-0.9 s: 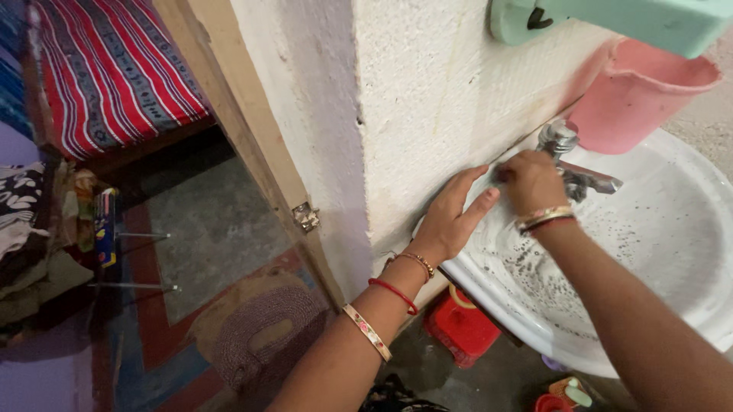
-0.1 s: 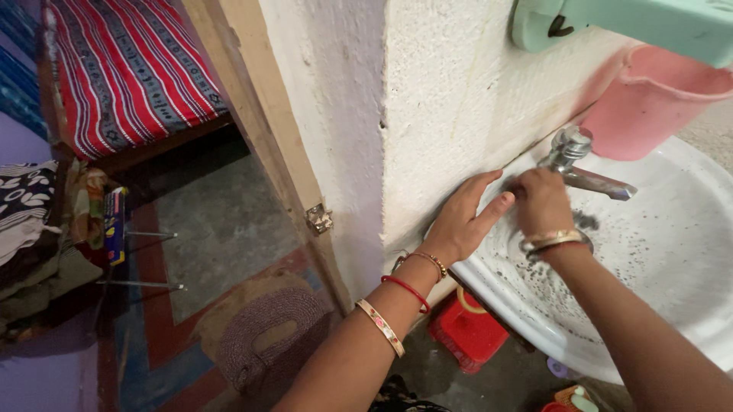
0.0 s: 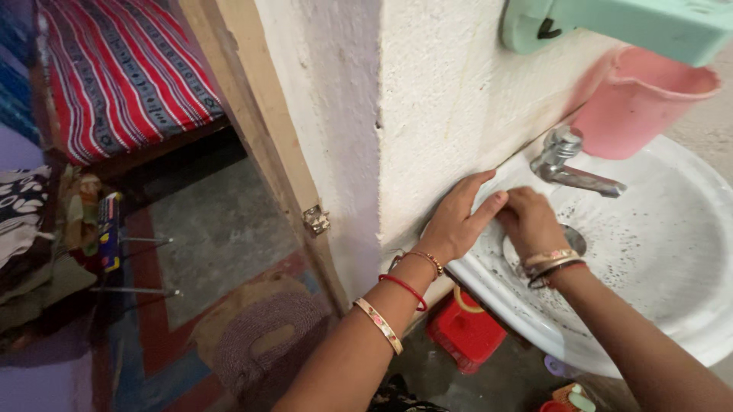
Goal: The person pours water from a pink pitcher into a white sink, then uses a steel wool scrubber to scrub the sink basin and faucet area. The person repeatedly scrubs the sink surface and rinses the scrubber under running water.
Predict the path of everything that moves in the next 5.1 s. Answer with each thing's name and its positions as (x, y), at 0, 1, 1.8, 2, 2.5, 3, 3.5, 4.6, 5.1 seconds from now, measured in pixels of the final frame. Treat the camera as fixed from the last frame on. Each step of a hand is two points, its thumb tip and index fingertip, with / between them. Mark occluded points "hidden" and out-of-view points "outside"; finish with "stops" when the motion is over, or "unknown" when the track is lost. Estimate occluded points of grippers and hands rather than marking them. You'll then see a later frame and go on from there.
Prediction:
steel wool scrubber: (510, 200) (545, 294) (578, 301) (617, 266) (597, 177) (596, 178) (581, 187) (588, 183) (591, 183)
left hand: (502, 196)/(491, 173) (512, 204)/(498, 182) (516, 211)/(501, 185) (517, 213)/(503, 187) (524, 215)/(505, 186) (524, 219)/(506, 187) (526, 222)/(506, 189) (535, 236)/(510, 190) (554, 226)/(544, 175)
right hand: (504, 215)/(500, 205) (565, 309)/(536, 286) (591, 306)/(572, 297) (627, 270)/(613, 257) (624, 182)/(596, 170) (620, 182)/(610, 177) (600, 190)/(589, 187) (600, 186)/(596, 183) (601, 180)/(596, 179)

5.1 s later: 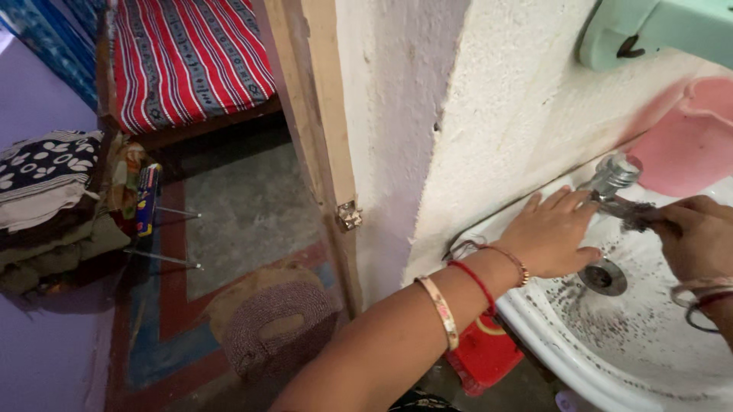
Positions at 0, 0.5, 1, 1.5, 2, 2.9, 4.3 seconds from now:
steel wool scrubber: (637, 216) (681, 227) (686, 246) (672, 193) (613, 156) (617, 174) (612, 158)
left hand: (593, 256)/(588, 202) (571, 213)/(593, 177) (589, 192)/(627, 165) (588, 195)/(626, 164) (597, 214)/(598, 161) (592, 215)/(594, 164) (603, 220)/(577, 172)
right hand: (649, 214)/(642, 212) (663, 214)/(658, 205) (670, 212)/(660, 210) (694, 204)/(693, 195) (628, 159)/(628, 154) (644, 191)/(643, 179) (625, 148)/(624, 150)

